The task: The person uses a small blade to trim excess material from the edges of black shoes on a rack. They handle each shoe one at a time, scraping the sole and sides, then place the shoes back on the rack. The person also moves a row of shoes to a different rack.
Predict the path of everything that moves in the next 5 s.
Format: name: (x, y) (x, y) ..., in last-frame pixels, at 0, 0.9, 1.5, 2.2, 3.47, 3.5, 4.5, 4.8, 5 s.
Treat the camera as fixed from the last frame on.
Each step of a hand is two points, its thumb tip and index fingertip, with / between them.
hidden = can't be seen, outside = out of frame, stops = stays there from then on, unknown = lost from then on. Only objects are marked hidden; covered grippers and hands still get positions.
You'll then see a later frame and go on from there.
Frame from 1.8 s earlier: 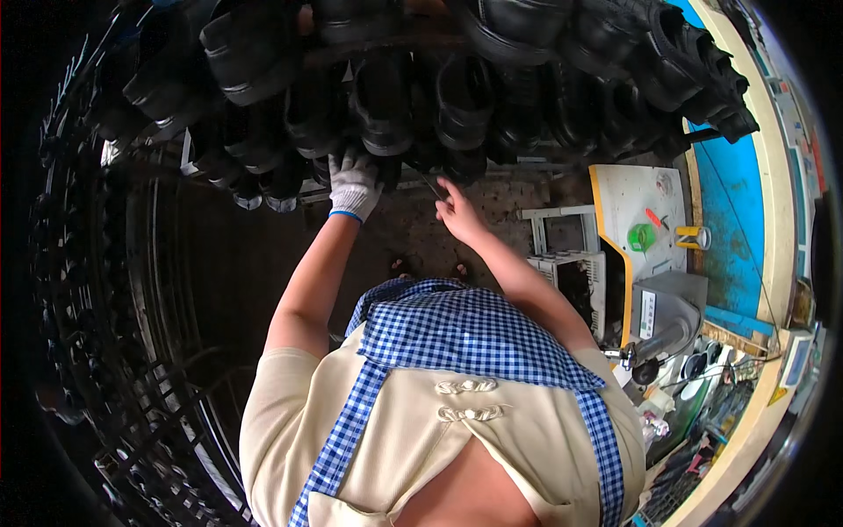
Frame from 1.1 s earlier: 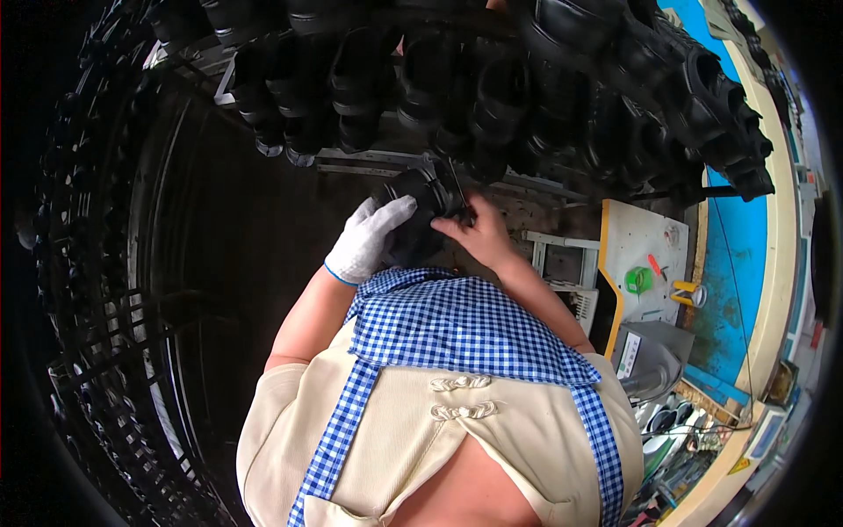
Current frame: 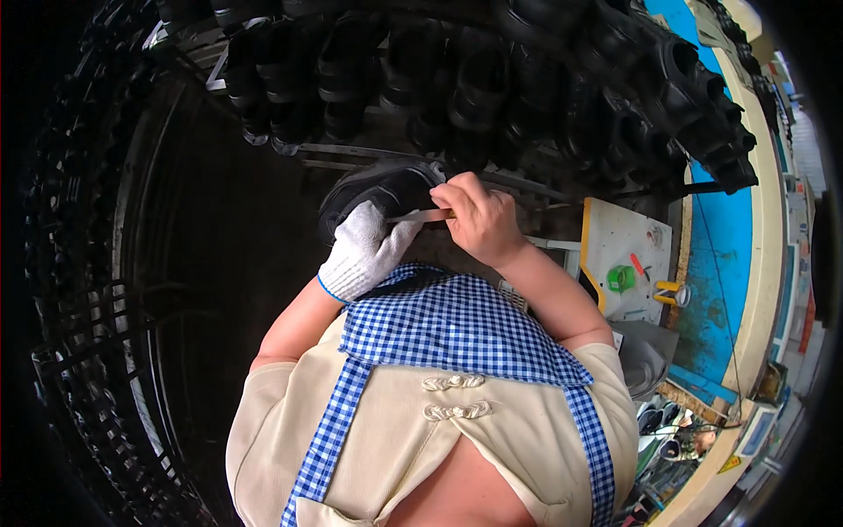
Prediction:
small metal trimming blade: (421, 216) (429, 230) (424, 210) hidden hidden hidden (414, 264) (427, 261) (434, 259)
black leather shoe: (378, 195) (387, 219) (388, 206) (381, 225) (323, 191) (317, 188) (360, 277) (353, 283) (345, 262)
left hand: (418, 220)/(420, 202) (406, 222)/(400, 222) (399, 208)/(392, 206) (373, 202)/(366, 210) (285, 150)/(273, 124) (287, 148)/(271, 122) (417, 258)/(407, 188) (410, 261)/(403, 194) (385, 226)/(377, 167)
right hand: (440, 200)/(438, 191) (449, 241)/(449, 238) (425, 213)/(418, 195) (472, 267)/(479, 284) (440, 206)/(431, 202) (430, 204)/(429, 198) (435, 225)/(436, 216) (444, 228)/(449, 219) (436, 258)/(438, 241)

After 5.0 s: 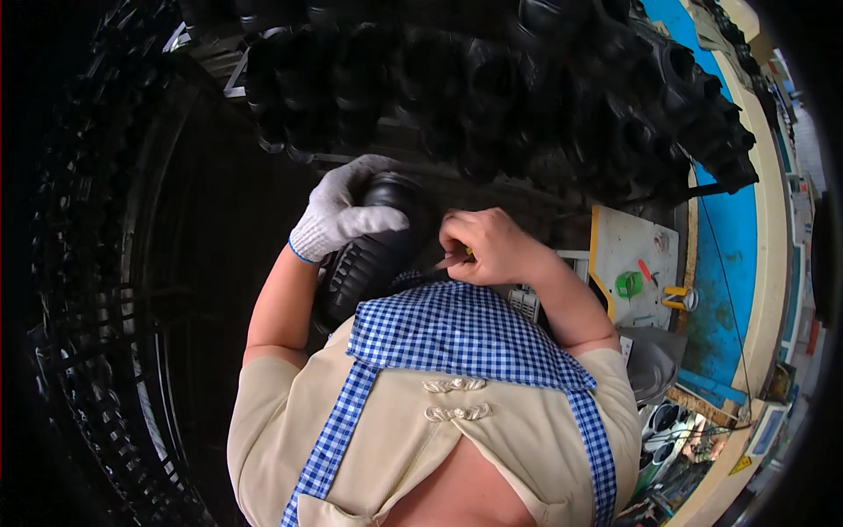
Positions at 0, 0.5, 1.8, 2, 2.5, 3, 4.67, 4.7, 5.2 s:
small metal trimming blade: (450, 260) hidden (472, 175) (475, 163) (488, 190) (456, 224) hidden hidden hidden
black leather shoe: (375, 248) (380, 193) (450, 125) (374, 123) stops
black leather shoe: (440, 140) (440, 140) (440, 140) (468, 161) (491, 184) (473, 173) (425, 162) (421, 158) (376, 173)
left hand: (405, 224)/(396, 170) (354, 194)/(348, 169) (442, 156)/(442, 137) (440, 178)/(436, 164) (428, 170)/(447, 176) (449, 208)/(446, 194) (427, 212)/(424, 195) (436, 216)/(436, 199) (323, 165)/(254, 144)
right hand: (452, 259)/(455, 242) (393, 213)/(407, 216) (471, 189)/(484, 164) (477, 176)/(485, 159) (461, 214)/(470, 189) (472, 211)/(467, 191) (452, 211)/(440, 191) (444, 212)/(431, 185) (481, 217)/(459, 219)

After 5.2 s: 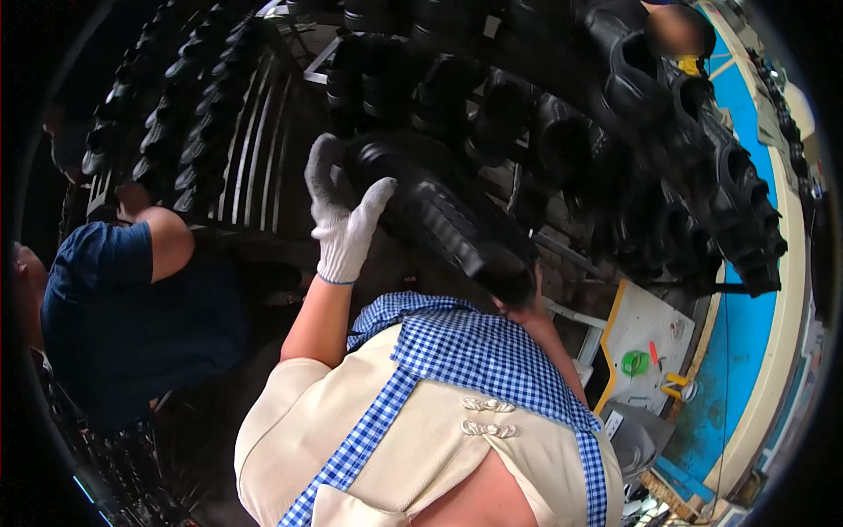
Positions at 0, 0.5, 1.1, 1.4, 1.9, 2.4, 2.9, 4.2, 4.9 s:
small metal trimming blade: hidden (568, 256) (489, 301) (577, 237) (556, 268) (542, 286) (533, 298) (638, 273) (627, 311)
black leather shoe: (441, 215) (428, 223) (441, 287) (442, 283) (427, 262) (465, 226) (473, 172) hidden hidden
black leather shoe: hidden hidden hidden hidden hidden hidden hidden (629, 263) (563, 330)
left hand: (384, 181)/(325, 140) (446, 201)/(440, 144) (492, 287)/(502, 230) (483, 280)/(495, 232) (470, 222)/(463, 200) (424, 237)/(436, 211) (485, 179)/(481, 159) (457, 318)/(457, 303) (567, 376)/(574, 358)
right hand: (515, 267)/(493, 263) (523, 253)/(520, 239) (525, 281)/(529, 274) (528, 273)/(530, 269) (450, 261)/(447, 255) (518, 222)/(518, 229) (516, 296)/(512, 298) (636, 276)/(638, 280) (587, 365)/(601, 356)

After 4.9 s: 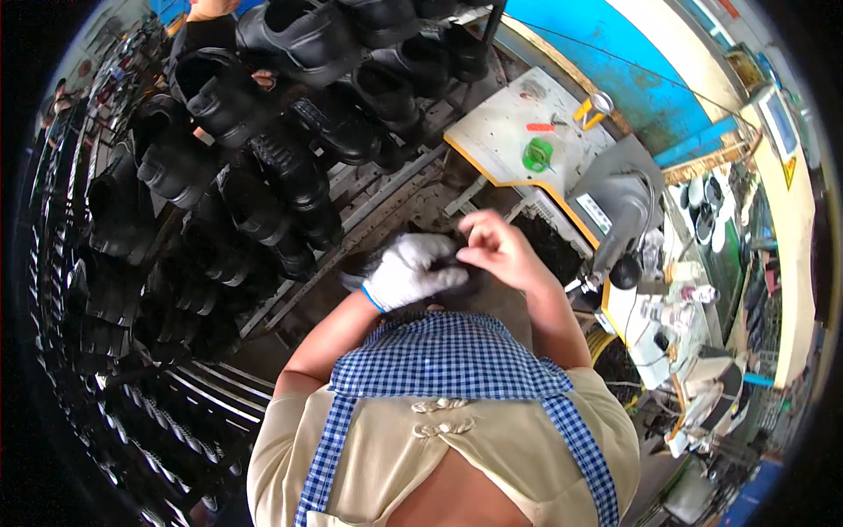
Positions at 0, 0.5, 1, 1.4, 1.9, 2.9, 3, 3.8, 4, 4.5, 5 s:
small metal trimming blade: (453, 163) (462, 251) (464, 205) (467, 222) (470, 239) (496, 239) (497, 238) (500, 228) (435, 284) (407, 304) (477, 256)
black leather shoe: (411, 267) (407, 271) (391, 270) (390, 269) (383, 253) (391, 258) (407, 257) (344, 274) (348, 301) (354, 315) (358, 285)
left hand: (462, 282)/(451, 262) (414, 270)/(431, 254) (403, 276)/(414, 256) (415, 265)/(419, 250) (384, 254)/(392, 233) (411, 265)/(415, 244) (448, 296)/(439, 272) (367, 251)/(345, 194) (381, 278)/(371, 217) (399, 294)/(393, 244) (365, 260)/(360, 205)
right hand: (461, 256)/(463, 233) (444, 263)/(440, 245) (433, 239)/(439, 236) (431, 247)/(438, 241) (463, 253)/(465, 232) (465, 257)/(463, 257) (478, 257)/(460, 266) (461, 242)/(458, 229) (420, 255)/(402, 244) (428, 271)/(429, 260) (448, 263)/(456, 258)

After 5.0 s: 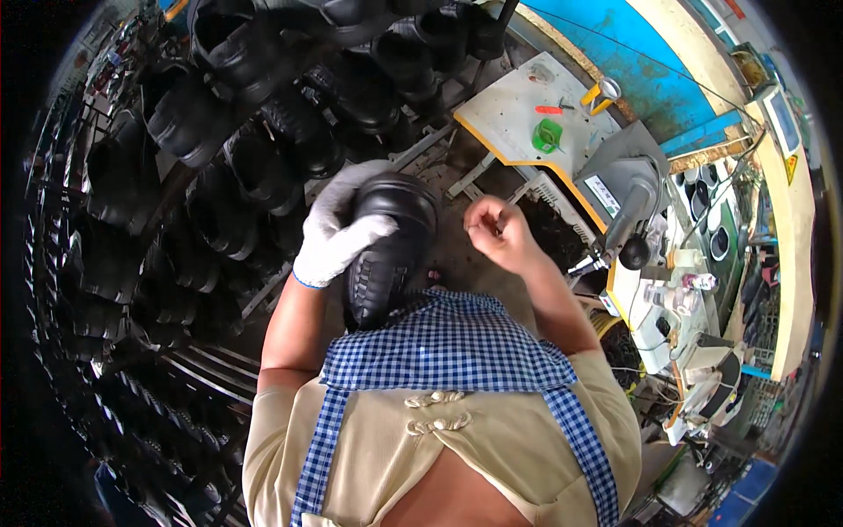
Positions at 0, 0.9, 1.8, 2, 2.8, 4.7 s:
small metal trimming blade: (497, 227) hidden hidden hidden (459, 185) (434, 242)
black leather shoe: (389, 248) (493, 171) (459, 88) stops
black leather shoe: hidden hidden hidden (441, 123) (404, 213) (396, 219)
left hand: (392, 224)/(383, 169) (384, 233)/(391, 228) (378, 239)/(380, 238) (405, 220)/(402, 219) (381, 205)/(400, 203) (414, 230)/(409, 216)
right hand: (467, 233)/(474, 229) (495, 218)/(521, 207) (418, 116)/(422, 104) (446, 128)/(458, 123) (423, 218)/(421, 174) (440, 216)/(432, 202)

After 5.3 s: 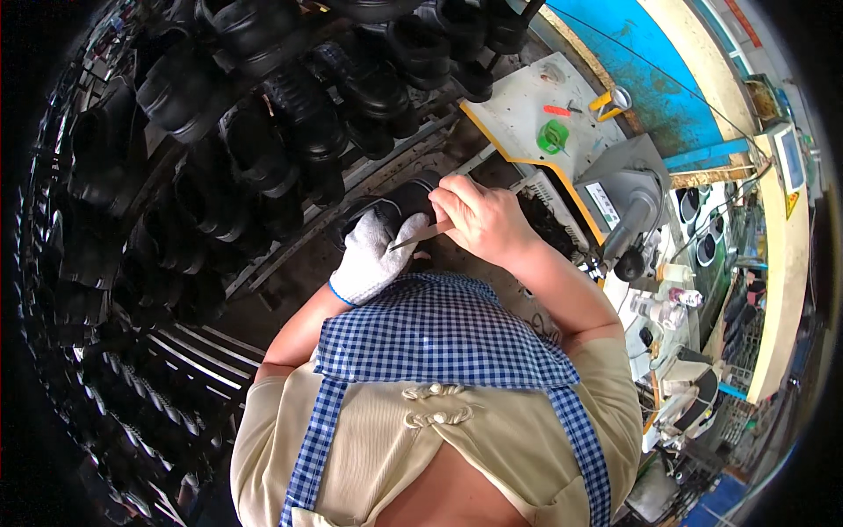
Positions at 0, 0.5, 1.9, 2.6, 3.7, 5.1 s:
small metal trimming blade: (424, 235) (432, 243) hidden (508, 239) hidden hidden
black leather shoe: (393, 213) (390, 212) (476, 210) (437, 225) (469, 180) (435, 119)
left hand: (418, 223)/(410, 212) (414, 219)/(409, 207) (461, 168)/(426, 114) (483, 215)/(482, 158) (477, 167)/(468, 120) (418, 145)/(397, 116)
right hand: (445, 213)/(438, 196) (439, 219)/(444, 209) (542, 242)/(490, 221) (522, 199)/(521, 191) (494, 243)/(501, 244) (448, 122)/(456, 130)

